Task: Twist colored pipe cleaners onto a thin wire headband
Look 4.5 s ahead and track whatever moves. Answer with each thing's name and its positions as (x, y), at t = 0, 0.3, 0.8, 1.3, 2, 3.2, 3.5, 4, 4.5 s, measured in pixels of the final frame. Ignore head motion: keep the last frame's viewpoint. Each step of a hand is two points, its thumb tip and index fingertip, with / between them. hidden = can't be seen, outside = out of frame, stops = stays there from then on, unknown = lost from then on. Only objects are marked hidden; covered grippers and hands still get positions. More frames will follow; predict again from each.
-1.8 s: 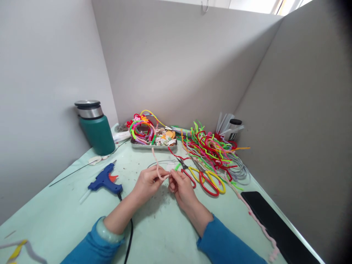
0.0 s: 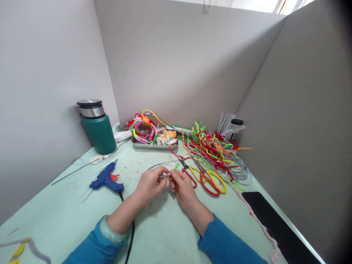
pale pink pipe cleaner: (167, 178) (167, 176) (167, 175) (165, 172) (166, 164) (163, 168) (162, 166) (157, 179) (169, 188)
left hand: (165, 177)/(169, 174) (164, 177)/(167, 175) (166, 177)/(170, 170) (166, 173)/(171, 170) (166, 173)/(168, 172) (166, 172)/(168, 174) (165, 171)/(169, 170) (168, 171)/(166, 175) (170, 173)/(169, 178)

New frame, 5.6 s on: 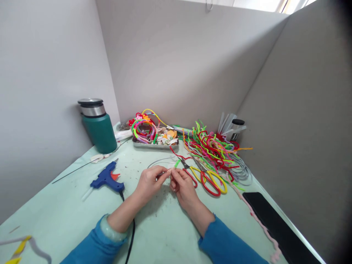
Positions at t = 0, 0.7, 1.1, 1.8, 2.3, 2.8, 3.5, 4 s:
pale pink pipe cleaner: (167, 173) (167, 174) (167, 173) (165, 167) (158, 165) (158, 177) (163, 187) (167, 191)

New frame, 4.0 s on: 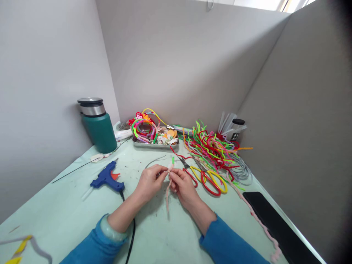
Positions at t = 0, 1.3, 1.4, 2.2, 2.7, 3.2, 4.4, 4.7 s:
pale pink pipe cleaner: (168, 191) (168, 173) (168, 172) (166, 171) (161, 166) (162, 168) (172, 182) (169, 181)

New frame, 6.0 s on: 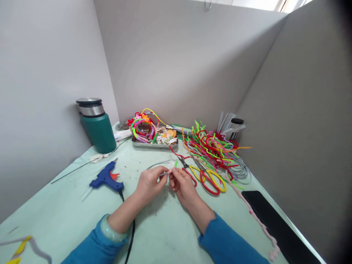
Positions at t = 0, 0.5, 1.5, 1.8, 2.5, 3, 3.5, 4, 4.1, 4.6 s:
pale pink pipe cleaner: (169, 172) (169, 173) (165, 167) (167, 170) (165, 173) (164, 174) (170, 187) (166, 182) (167, 182) (169, 178)
left hand: (166, 175)/(170, 173) (166, 176)/(171, 174) (169, 172)/(167, 171) (169, 172)/(170, 170) (169, 173)/(170, 179) (165, 170)/(169, 168) (170, 174)/(167, 183) (170, 176)/(170, 180) stops

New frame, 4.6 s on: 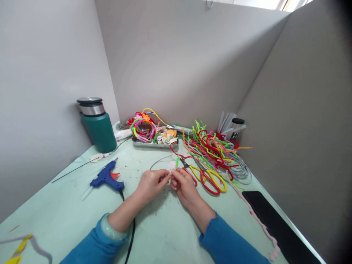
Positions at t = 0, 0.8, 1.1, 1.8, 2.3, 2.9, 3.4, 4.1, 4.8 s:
pale pink pipe cleaner: (169, 178) (170, 175) (169, 174) (168, 169) (169, 168) (169, 167) (168, 172) (169, 181) (169, 174)
left hand: (170, 176)/(171, 179) (168, 176)/(171, 177) (169, 174)/(172, 172) (169, 173)/(170, 170) (168, 174)/(172, 173) (168, 174)/(171, 172) (169, 174)/(172, 173) (170, 175)/(169, 180) (169, 175)/(170, 178)

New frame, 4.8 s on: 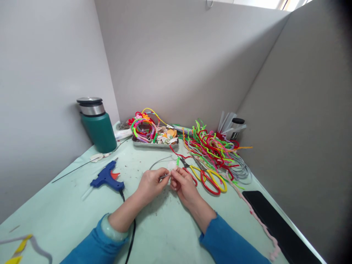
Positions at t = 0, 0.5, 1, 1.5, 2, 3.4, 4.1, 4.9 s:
left hand: (169, 175)/(170, 178) (169, 175)/(171, 171) (167, 172)/(168, 172) (168, 173)/(168, 173) (170, 173)/(171, 174) (170, 173)/(168, 182) (171, 176)/(171, 178) (169, 176)/(170, 178)

